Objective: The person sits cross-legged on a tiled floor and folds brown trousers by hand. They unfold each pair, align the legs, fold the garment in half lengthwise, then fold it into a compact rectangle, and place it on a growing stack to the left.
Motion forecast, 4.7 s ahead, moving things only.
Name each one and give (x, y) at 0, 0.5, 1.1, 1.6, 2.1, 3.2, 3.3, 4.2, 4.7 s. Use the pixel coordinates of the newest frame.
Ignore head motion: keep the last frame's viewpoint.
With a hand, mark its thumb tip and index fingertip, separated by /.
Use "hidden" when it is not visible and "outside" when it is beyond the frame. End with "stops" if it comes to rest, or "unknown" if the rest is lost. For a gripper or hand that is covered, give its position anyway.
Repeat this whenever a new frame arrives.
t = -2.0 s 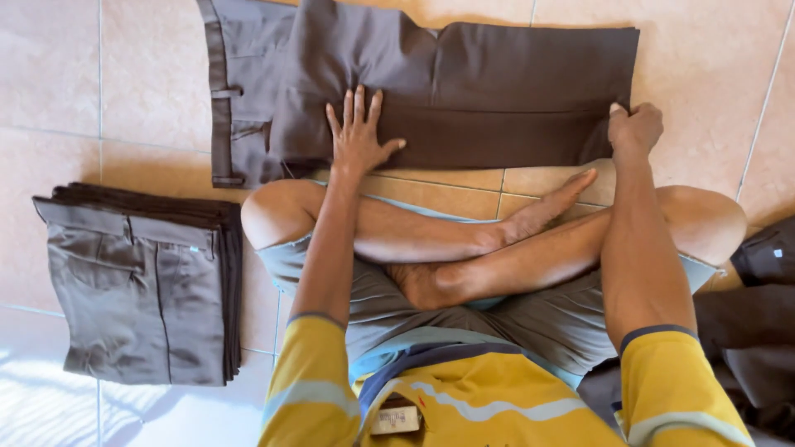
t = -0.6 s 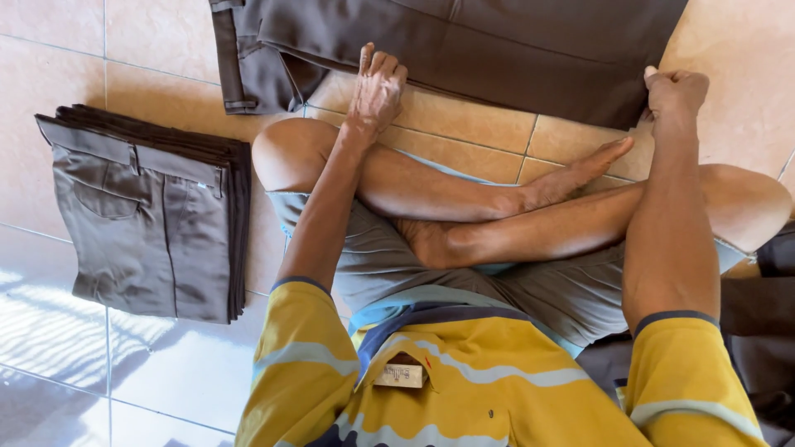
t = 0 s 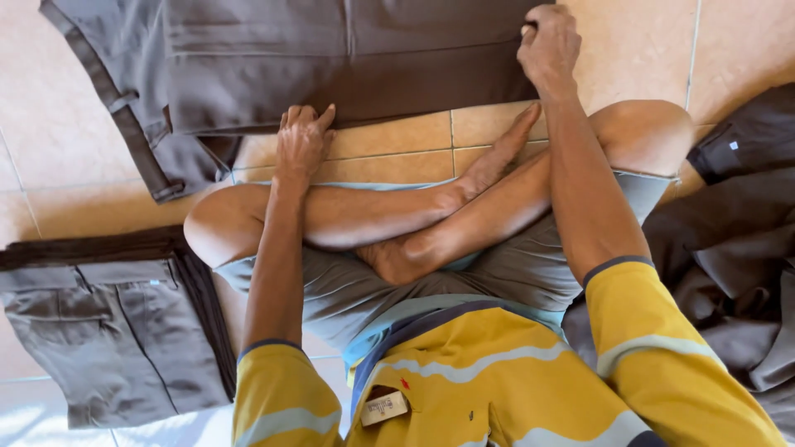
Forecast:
brown trousers: (311, 68) (323, 57) (326, 54) (284, 66) (325, 40) (354, 51) (352, 51) (344, 47) (305, 52)
left hand: (334, 132)/(333, 104) (306, 91)/(280, 57) (379, 124)/(373, 84) (394, 138)/(393, 111) (402, 140)/(400, 109) (353, 119)/(356, 109) (354, 119)/(357, 108) (351, 117)/(356, 108) (337, 96)/(336, 96)
right hand: (538, 31)/(538, 15) (539, 26)/(553, 32) (547, 3)/(562, 3) (446, 26)/(463, 11) outside (542, 24)/(562, 14) (540, 39)/(561, 14) (544, 43)/(558, 17) (447, 49)/(428, 20)

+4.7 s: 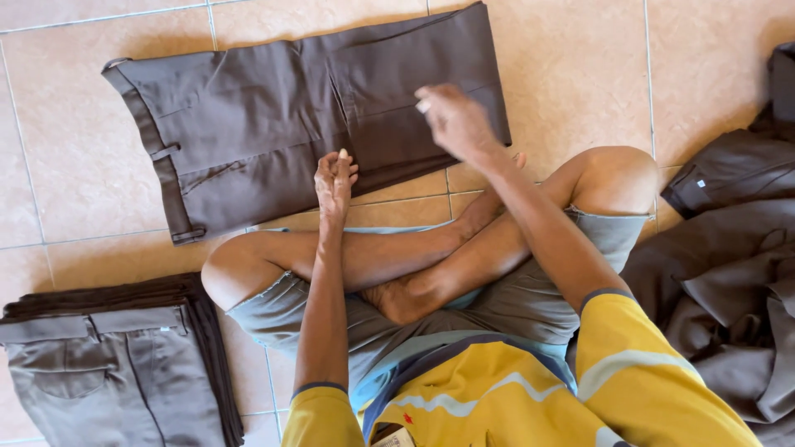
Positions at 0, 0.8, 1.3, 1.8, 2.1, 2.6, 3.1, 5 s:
brown trousers: (317, 118) (318, 120) (341, 116) (343, 115) (341, 115) (379, 107) (321, 112) (282, 141)
left hand: (343, 153)/(342, 153) (337, 164)/(331, 165) (365, 146)/(346, 159) (351, 152)/(344, 153) (353, 152)/(339, 145) (408, 162)/(419, 155) (381, 174)/(402, 169) unknown
right hand: (438, 113)/(421, 91) (478, 85)/(495, 89) (506, 80)/(525, 86) (503, 92)/(521, 91) (502, 81)/(520, 82) (450, 3)/(476, 2) (403, 108)/(423, 109) (339, 56)/(310, 63)

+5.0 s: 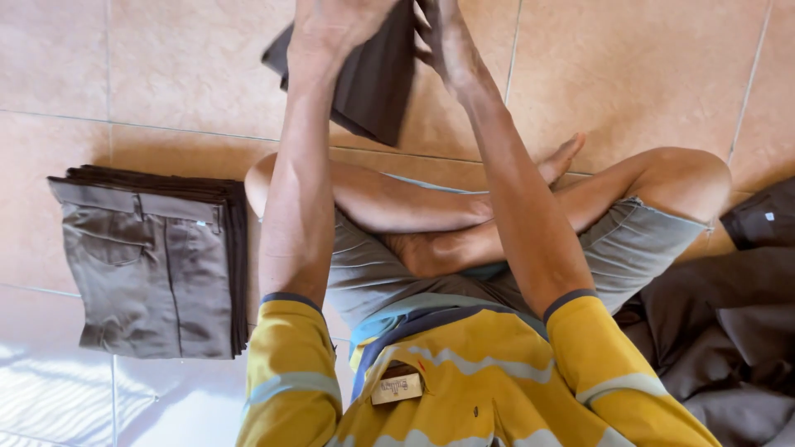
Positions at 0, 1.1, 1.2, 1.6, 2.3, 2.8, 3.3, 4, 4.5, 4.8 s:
brown trousers: (360, 68) (446, 44) (444, 40) (446, 39) (467, 41) (470, 49) (449, 52) (428, 56) (423, 43) (434, 53)
right hand: outside (528, 72)/(546, 74) (522, 80)/(540, 85) (539, 106)/(542, 94) (425, 149)/(437, 100) (427, 151)/(440, 103) (475, 112)/(477, 102) (465, 92)/(486, 57) (510, 73)/(518, 76) (505, 93)/(524, 80)

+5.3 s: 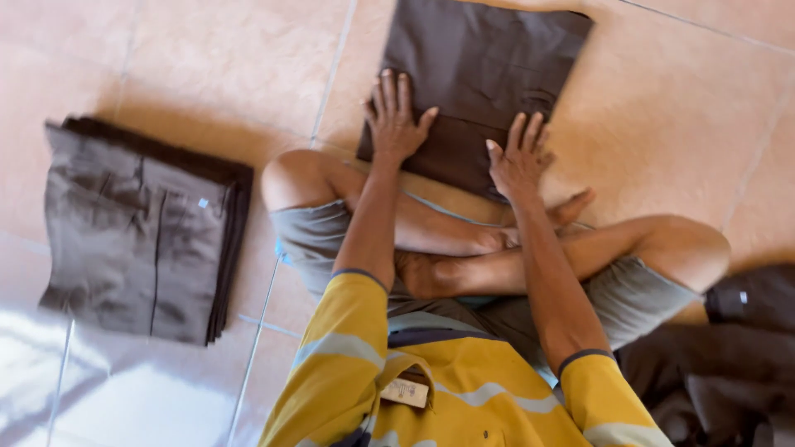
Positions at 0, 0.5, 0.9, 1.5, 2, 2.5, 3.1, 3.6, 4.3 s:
brown trousers: (478, 93) (460, 90) (467, 89) (467, 91) (464, 95) (465, 99) stops
left hand: (435, 115)/(401, 78) (431, 114)/(399, 81) (431, 111)/(398, 80) (432, 111)/(398, 80) (429, 108)/(402, 78) (398, 101)/(371, 92) (454, 122)/(422, 85) (454, 124)/(422, 85) (443, 125)/(407, 86)
right hand: (494, 141)/(525, 116) (509, 142)/(525, 113) (522, 140)/(550, 119) (483, 141)/(509, 109) (519, 137)/(539, 119) (541, 130)/(558, 129) (478, 133)/(507, 101) (500, 127)/(529, 100) (529, 126)/(554, 128)

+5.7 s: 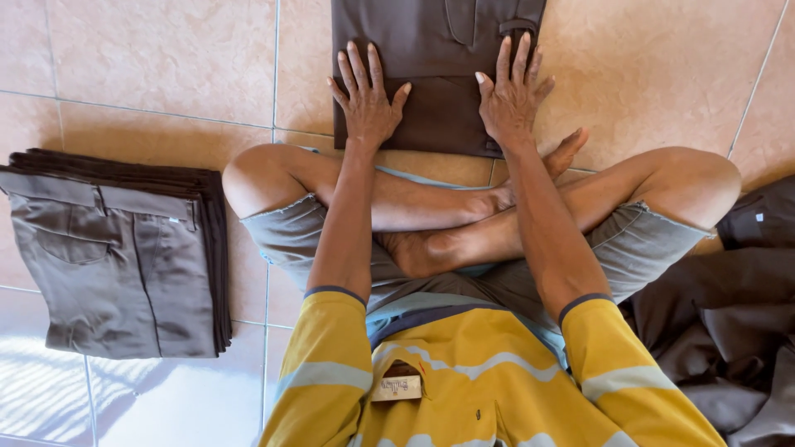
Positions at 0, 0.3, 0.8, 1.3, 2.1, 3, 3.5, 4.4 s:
brown trousers: (435, 62) (435, 58) (432, 58) (433, 58) (433, 56) outside (88, 297) (100, 278)
left hand: (410, 83)/(370, 48) (395, 73)/(361, 43) (361, 67)/(331, 66) (363, 60)/(329, 63) (349, 66)/(323, 43) outside (110, 358)/(112, 360) (144, 336)/(103, 347)
right hand: (480, 73)/(508, 39) (492, 63)/(534, 35) (498, 60)/(535, 62) (497, 53)/(533, 60) (495, 45)/(510, 35) outside (95, 221)/(63, 194) (156, 220)/(129, 193)

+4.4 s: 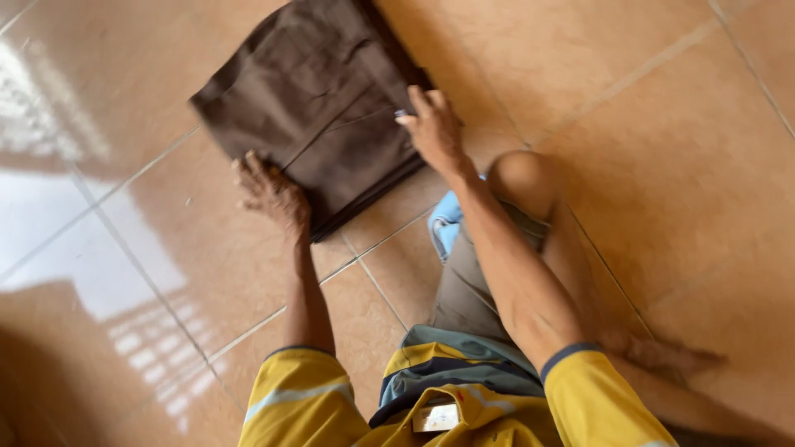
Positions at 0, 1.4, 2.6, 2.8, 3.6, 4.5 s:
brown trousers: (317, 112) hidden hidden hidden hidden (396, 144)
brown trousers: hidden outside outside outside outside (747, 244)
left hand: (278, 176)/(248, 155) outside outside outside outside (628, 171)/(625, 129)
right hand: (403, 119)/(413, 86) outside outside outside outside (704, 294)/(791, 268)

